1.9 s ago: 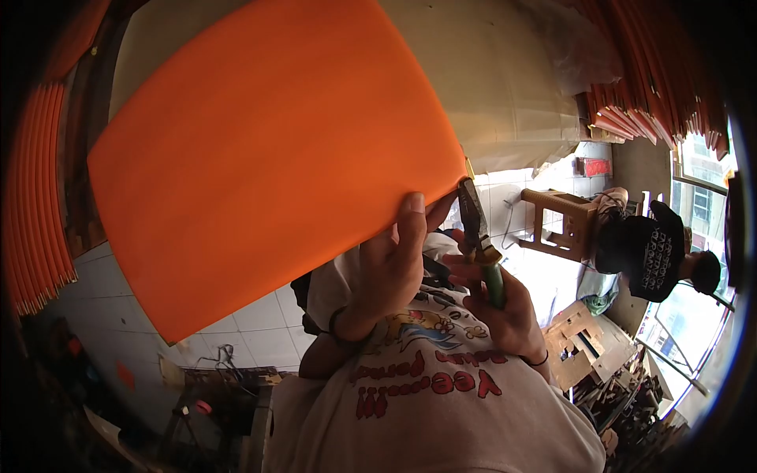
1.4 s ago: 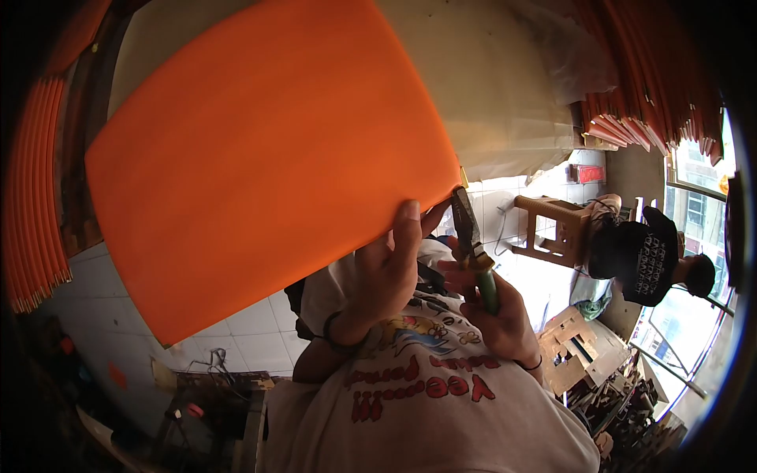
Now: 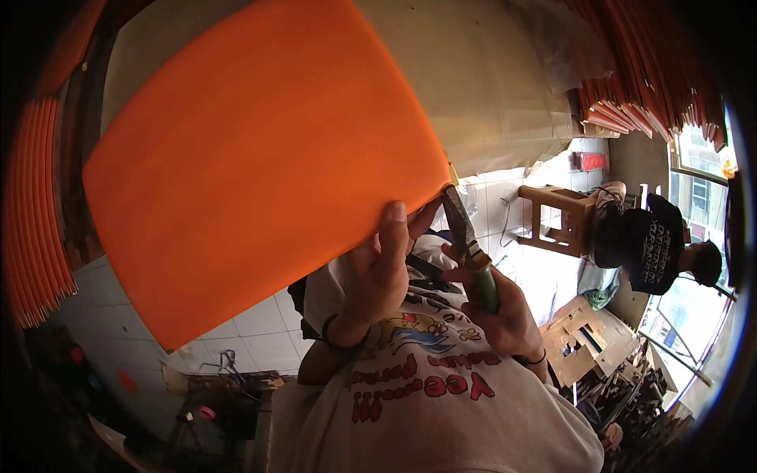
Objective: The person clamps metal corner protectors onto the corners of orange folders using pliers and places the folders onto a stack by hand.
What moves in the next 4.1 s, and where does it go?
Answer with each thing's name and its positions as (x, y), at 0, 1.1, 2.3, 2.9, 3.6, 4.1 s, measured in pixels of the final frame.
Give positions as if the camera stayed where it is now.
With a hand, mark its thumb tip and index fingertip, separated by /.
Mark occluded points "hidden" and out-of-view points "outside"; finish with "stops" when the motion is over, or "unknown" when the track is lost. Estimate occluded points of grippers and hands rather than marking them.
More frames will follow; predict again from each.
orange folder with gold print: (263, 166) (222, 183) (249, 179) (262, 152) (237, 171) (209, 199)
green-handled pliers: (472, 248) (474, 237) (516, 89) (472, 26) (479, 32) (479, 32)
left hand: (396, 206)/(399, 160) (393, 206)/(417, 189) (380, 218)/(424, 196) (366, 218)/(400, 191) (377, 226)/(415, 199) (187, 329)/(156, 324)
right hand: (469, 312)/(447, 273) (455, 272)/(454, 257) (524, 129)/(525, 107) (475, 60)/(493, 50) (424, 198)/(447, 163) (415, 206)/(441, 154)

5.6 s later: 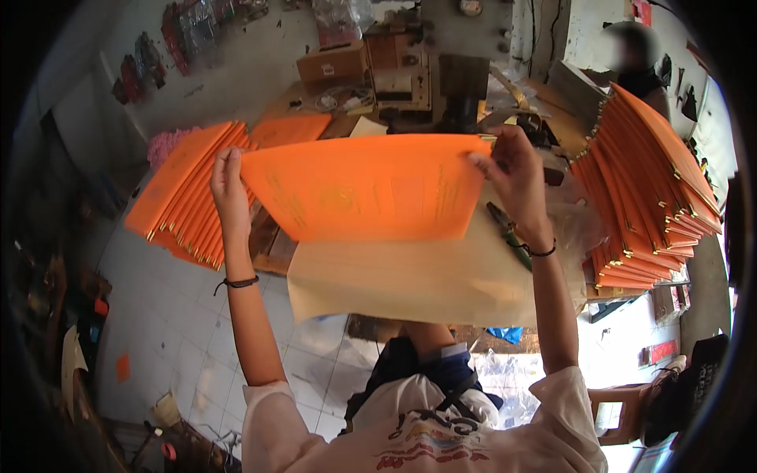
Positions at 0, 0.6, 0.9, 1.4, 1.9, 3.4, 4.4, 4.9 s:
orange folder with gold print: (364, 189) (376, 169) (380, 162) (373, 159) (371, 159) (391, 152) (374, 155) (400, 153)
left hand: (232, 154)/(244, 155) (245, 134)/(264, 132) (258, 101)/(276, 126) (251, 109)/(266, 133) (248, 117)/(263, 139) (246, 122)/(259, 142) (236, 121)/(257, 143) (231, 122)/(254, 141)
right hand: (469, 157)/(485, 136) (458, 126)/(479, 116) (480, 134)/(505, 119) (486, 143)/(511, 125) (478, 131)/(508, 128) (508, 109)/(509, 135) (510, 100)/(513, 131) (513, 100)/(509, 130)

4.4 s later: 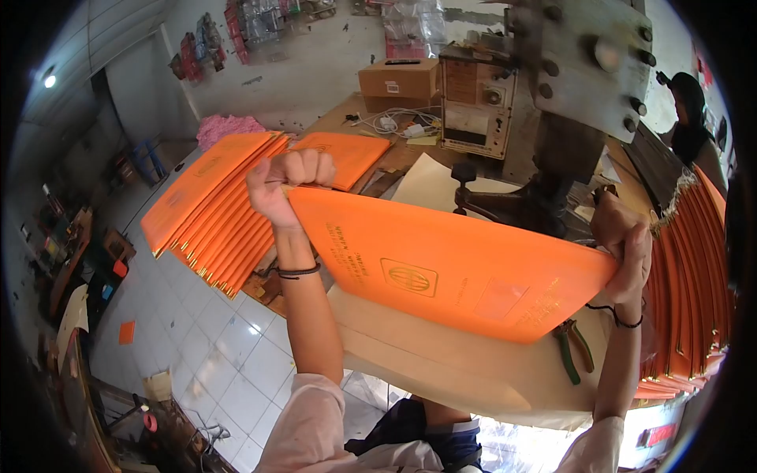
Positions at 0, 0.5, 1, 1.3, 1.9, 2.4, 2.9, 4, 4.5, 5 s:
orange folder with gold print: (447, 267) (483, 267) (479, 263) (459, 264) (450, 267) (464, 267) (482, 265) (436, 268) (474, 270) (489, 262)
left hand: (257, 156)/(286, 188) (251, 157)/(282, 184) (278, 144)/(307, 176) (281, 149)/(307, 180) (279, 148)/(298, 185) (282, 155)/(291, 191) (287, 154)/(290, 190) (299, 142)/(302, 177) (294, 152)/(298, 180) (314, 151)/(304, 172)
right hand: (641, 225)/(621, 251) (644, 224)/(617, 248) (644, 208)/(607, 241) (614, 253)/(617, 246) (599, 315)/(611, 253) (585, 289)/(614, 264) (586, 284)/(613, 262) (598, 336)/(612, 290) (605, 342)/(617, 301) (603, 323)/(613, 251)

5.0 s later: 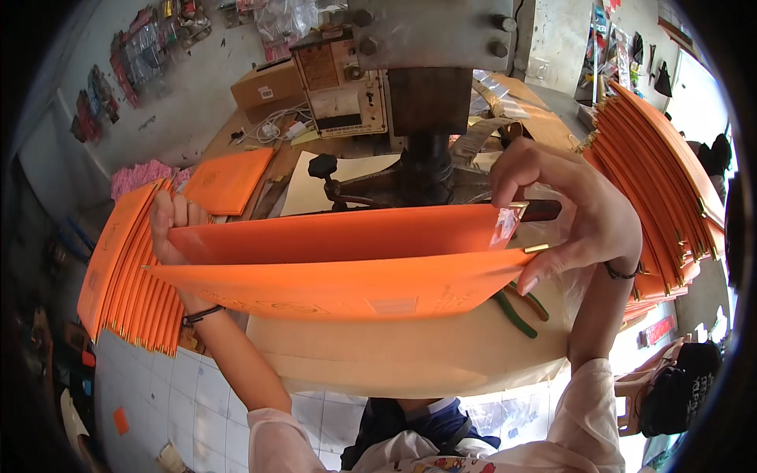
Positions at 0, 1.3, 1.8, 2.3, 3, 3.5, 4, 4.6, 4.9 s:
orange folder with gold print: (345, 267) (313, 272) (335, 263) (335, 253) (326, 301) (204, 315) (72, 286) (114, 252) (115, 243)
left hand: (163, 203)/(166, 224) (149, 203)/(165, 237) (130, 208)/(168, 224) (203, 241)/(207, 209) (220, 341)/(214, 322) (251, 453)/(247, 418) (59, 383)/(61, 370) (69, 305)/(79, 311) (74, 285)/(79, 291)
right hand: (521, 295)/(508, 207) (472, 238)/(515, 203) (482, 226)/(507, 176) (488, 218)/(501, 193) (469, 327)/(466, 294) (315, 420)/(308, 380) (339, 453)/(330, 450) (363, 416)/(363, 419) (361, 414)/(362, 417)

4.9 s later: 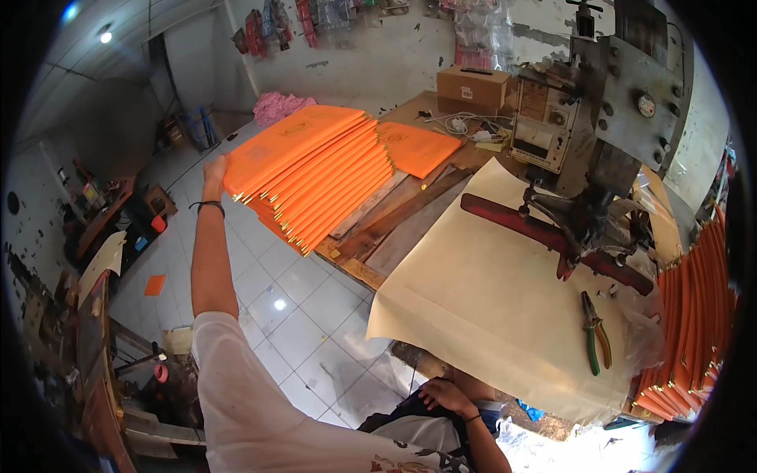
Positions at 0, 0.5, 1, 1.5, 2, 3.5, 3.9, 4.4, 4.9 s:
left hand: (229, 152)/(227, 159) (238, 149)/(239, 156) (285, 138)/(282, 131) (325, 151)/(328, 127) (323, 151)/(330, 127) (325, 151)/(329, 128) stops
right hand: (425, 386)/(421, 389) (468, 393)/(480, 372) (473, 420)/(497, 400) (556, 455)/(553, 449) unknown

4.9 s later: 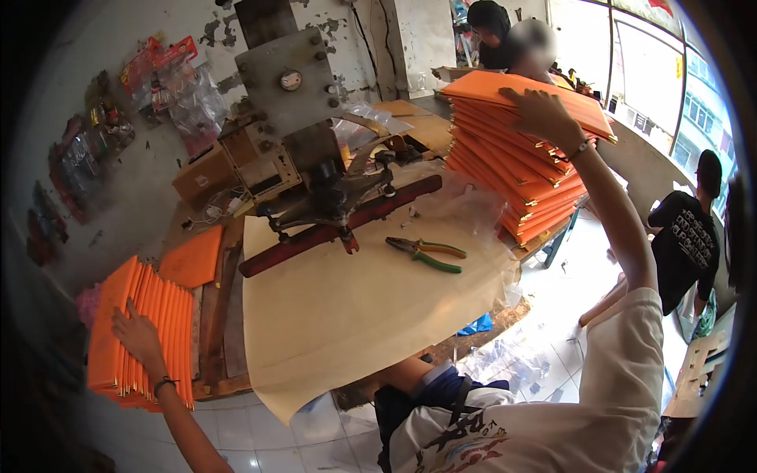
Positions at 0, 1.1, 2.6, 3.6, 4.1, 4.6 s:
orange folder with gold print: (526, 101) (361, 155) (308, 246) (315, 251) (327, 245) (334, 247)
gold metal corner protector: hidden hidden hidden hidden (183, 227) (188, 244)
left hand: (136, 317)/(124, 300) (177, 310)/(191, 224) (193, 245)/(208, 252) (208, 328)/(207, 325) (174, 226)/(185, 220) (181, 238)/(186, 232)
right hand: (516, 123)/(507, 90) (512, 143)/(481, 104) (375, 186)/(387, 151) (382, 197)/(399, 161) (390, 192)/(409, 154) (398, 189)/(419, 151)

